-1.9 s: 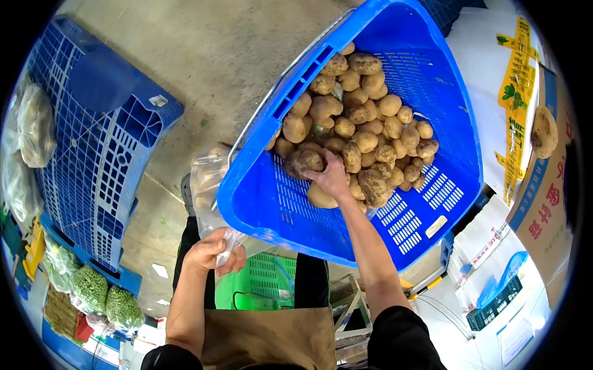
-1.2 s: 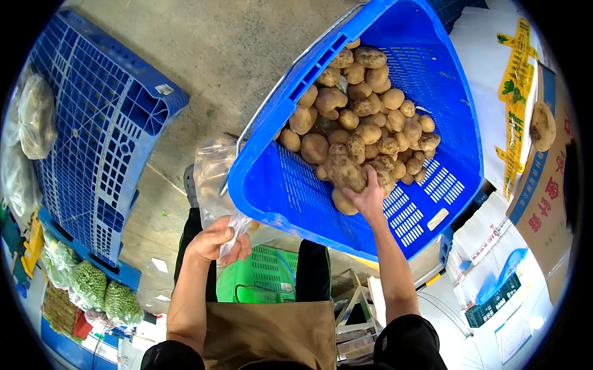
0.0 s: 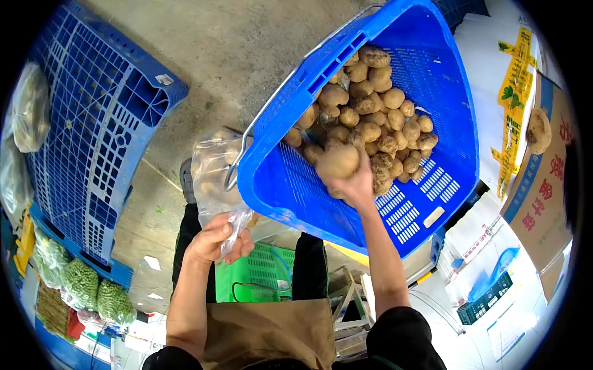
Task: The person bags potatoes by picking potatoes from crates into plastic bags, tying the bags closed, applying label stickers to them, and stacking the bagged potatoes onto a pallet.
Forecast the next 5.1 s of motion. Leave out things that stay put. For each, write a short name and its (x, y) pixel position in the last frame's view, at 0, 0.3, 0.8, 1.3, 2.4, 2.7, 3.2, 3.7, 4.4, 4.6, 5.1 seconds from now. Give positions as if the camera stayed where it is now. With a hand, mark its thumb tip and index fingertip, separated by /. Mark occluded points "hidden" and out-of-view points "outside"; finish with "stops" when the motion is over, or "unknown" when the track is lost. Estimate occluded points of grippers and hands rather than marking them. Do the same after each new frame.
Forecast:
clear plastic bag: (219, 178) (216, 179) (220, 176) (222, 172) (253, 222) (265, 229) (267, 227) (250, 223) (262, 244) (266, 294) outside
large round smooth potato: (337, 163) (321, 279) hidden hidden (278, 231) (288, 239) (298, 242) (271, 233) (288, 276) (302, 355) hidden
large muddy oval potato: (327, 151) (317, 145) (317, 145) (317, 145) (307, 158) (311, 164) (321, 276) (278, 234) (279, 244) (280, 289) outside
left hand: (225, 226)/(256, 217) (230, 237)/(262, 227) (228, 236)/(260, 226) (235, 226)/(262, 224) (195, 205)/(239, 203) (206, 216)/(251, 213) (226, 232)/(262, 222) (240, 235)/(255, 227) (251, 290)/(256, 292) (197, 321)/(203, 324) unknown
right hand: (327, 183)/(355, 149) (325, 296)/(325, 242) (320, 114)/(324, 112) (304, 111)/(316, 109) (310, 169)/(313, 141) (307, 169)/(309, 149) (330, 296)/(325, 254) (316, 213)/(319, 207) (306, 260)/(299, 263) (285, 327)/(277, 331) outside

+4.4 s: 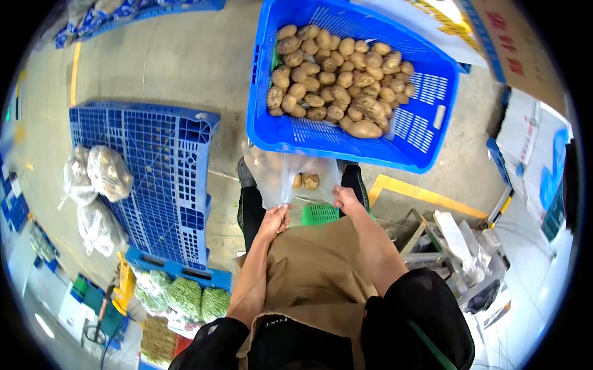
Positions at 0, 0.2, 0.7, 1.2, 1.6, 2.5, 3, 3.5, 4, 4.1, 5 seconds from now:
clear plastic bag: (289, 178) (281, 170) (271, 233) (386, 332) (401, 327) (393, 316) (392, 315) (394, 314) (394, 312) (396, 315) (390, 315)
large round smooth potato: (296, 180) (303, 214) (331, 364) outside hidden hidden hidden hidden hidden hidden hidden
large muddy oval potato: (310, 181) (312, 203) (314, 290) outside (394, 361) (378, 341) (378, 341) (378, 341) (378, 341) (378, 341) (384, 345)
left hand: (285, 205)/(291, 208) (243, 219)/(250, 225) outside/(268, 369) unknown
right hand: (333, 186)/(330, 190) (311, 225)/(308, 232) outside/(338, 367) outside outside outside outside outside outside outside (403, 352)/(403, 350)

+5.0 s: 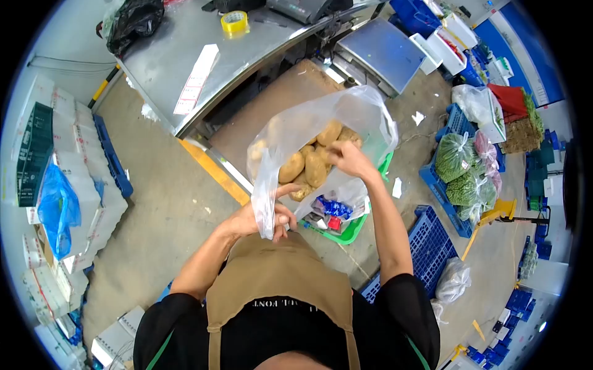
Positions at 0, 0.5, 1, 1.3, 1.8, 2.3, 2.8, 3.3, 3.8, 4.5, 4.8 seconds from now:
clear plastic bag: (315, 153) (309, 164) (317, 173) (312, 166) (293, 145) (300, 136) (300, 136) (300, 136) (300, 136) (300, 136) (301, 155)
large muddy oval potato: (349, 140) hidden hidden hidden (307, 229) (253, 295) (240, 295) (255, 293) stops
long smooth potato: hidden hidden hidden hidden hidden (275, 287) (275, 287) (275, 287) (277, 291) (275, 314) (274, 297)
left hand: (289, 223)/(293, 188) (239, 180)/(247, 177) (300, 151)/(309, 139) (300, 154)/(323, 134) (255, 201)/(260, 193) (360, 265)/(376, 252) (304, 319)/(307, 312) (300, 306)/(306, 301) (301, 305)/(306, 301) (319, 242)/(336, 240) (295, 211)/(309, 206)
right hand: (333, 157)/(329, 146) (346, 142)/(350, 132) (345, 146)/(349, 142) (349, 142)/(356, 144) (328, 273)/(328, 250) (261, 320)/(258, 315) (248, 320)/(246, 314) (269, 299)/(268, 299) (275, 292)/(274, 294) (266, 322)/(272, 316) (269, 308)/(275, 298)

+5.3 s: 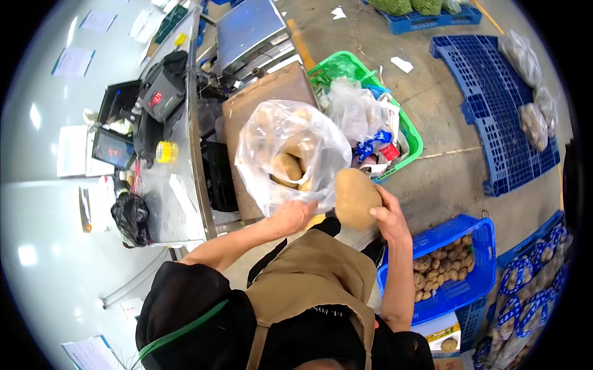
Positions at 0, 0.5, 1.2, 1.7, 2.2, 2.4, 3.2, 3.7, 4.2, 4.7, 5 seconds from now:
clear plastic bag: (290, 157) (223, 168) (273, 145) (283, 144) (258, 131) (237, 140) (229, 170) (233, 160) (245, 165) (248, 164) (241, 163)
long smooth potato: (357, 198) (263, 149) hidden hidden hidden (286, 140) stops
mud-speckled oblong potato: hidden hidden (337, 146) (349, 136) (364, 122) (284, 140) hidden hidden hidden hidden hidden
left hand: (305, 218)/(308, 212) (218, 251)/(219, 249) (204, 201)/(206, 191) (215, 191)/(216, 180) (215, 196)/(219, 184) (201, 204)/(201, 192) (141, 192)/(136, 188) (167, 189)/(157, 173) (171, 203)/(164, 198) (184, 192)/(183, 177) (166, 218)/(170, 184)
right hand: (374, 212)/(365, 186) (235, 150)/(245, 147) (343, 140)/(341, 140) (338, 159)/(347, 157) (352, 120)/(354, 101) (275, 139)/(268, 101) (191, 99)/(203, 103) (200, 114)/(210, 116) (214, 137)/(217, 126) (222, 142)/(223, 133) (200, 117)/(194, 109)

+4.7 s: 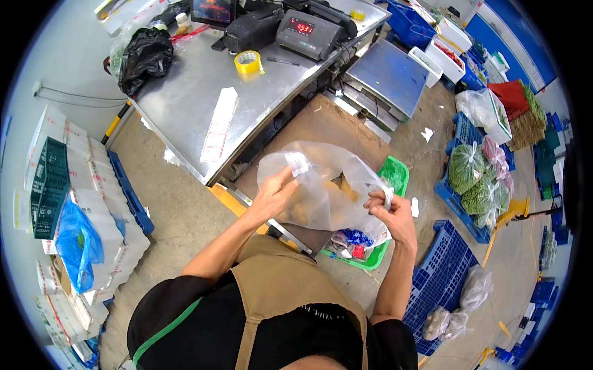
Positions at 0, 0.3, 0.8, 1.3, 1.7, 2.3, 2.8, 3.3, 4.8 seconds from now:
clear plastic bag: (318, 188) (325, 193) (314, 190) (316, 189) (321, 210) (321, 210) hidden hidden hidden
large muddy oval potato: hidden hidden hidden hidden (281, 331) (281, 331) (280, 329) (319, 337) (316, 329)
long smooth potato: (336, 187) (336, 187) (327, 193) (319, 214) (299, 305) (276, 335) (314, 347) stops
left hand: (297, 183)/(304, 166) (294, 213)/(311, 177) (271, 211)/(286, 183) (290, 200)/(302, 177) (325, 226)/(336, 205) (315, 343)/(319, 339) (331, 331)/(337, 325) stops
right hand: (372, 209)/(372, 197) (398, 198)/(403, 190) (328, 195)/(330, 176) (332, 229)/(336, 210) (306, 321)/(308, 312) (280, 341)/(278, 337) (282, 333)/(274, 332) (316, 344)/(309, 342) outside

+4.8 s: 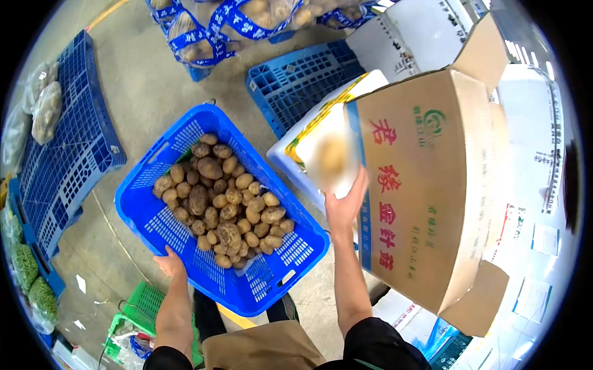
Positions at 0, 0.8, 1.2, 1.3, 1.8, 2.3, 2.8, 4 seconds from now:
left hand: (167, 246)/(159, 255) (110, 233)/(112, 229) (72, 146)/(74, 122) (85, 52)/(90, 30) outside outside outside unknown
right hand: (324, 183)/(356, 164) (317, 171)/(341, 142) (318, 175)/(347, 142) (319, 175)/(348, 141) (321, 175)/(356, 148) outside outside outside

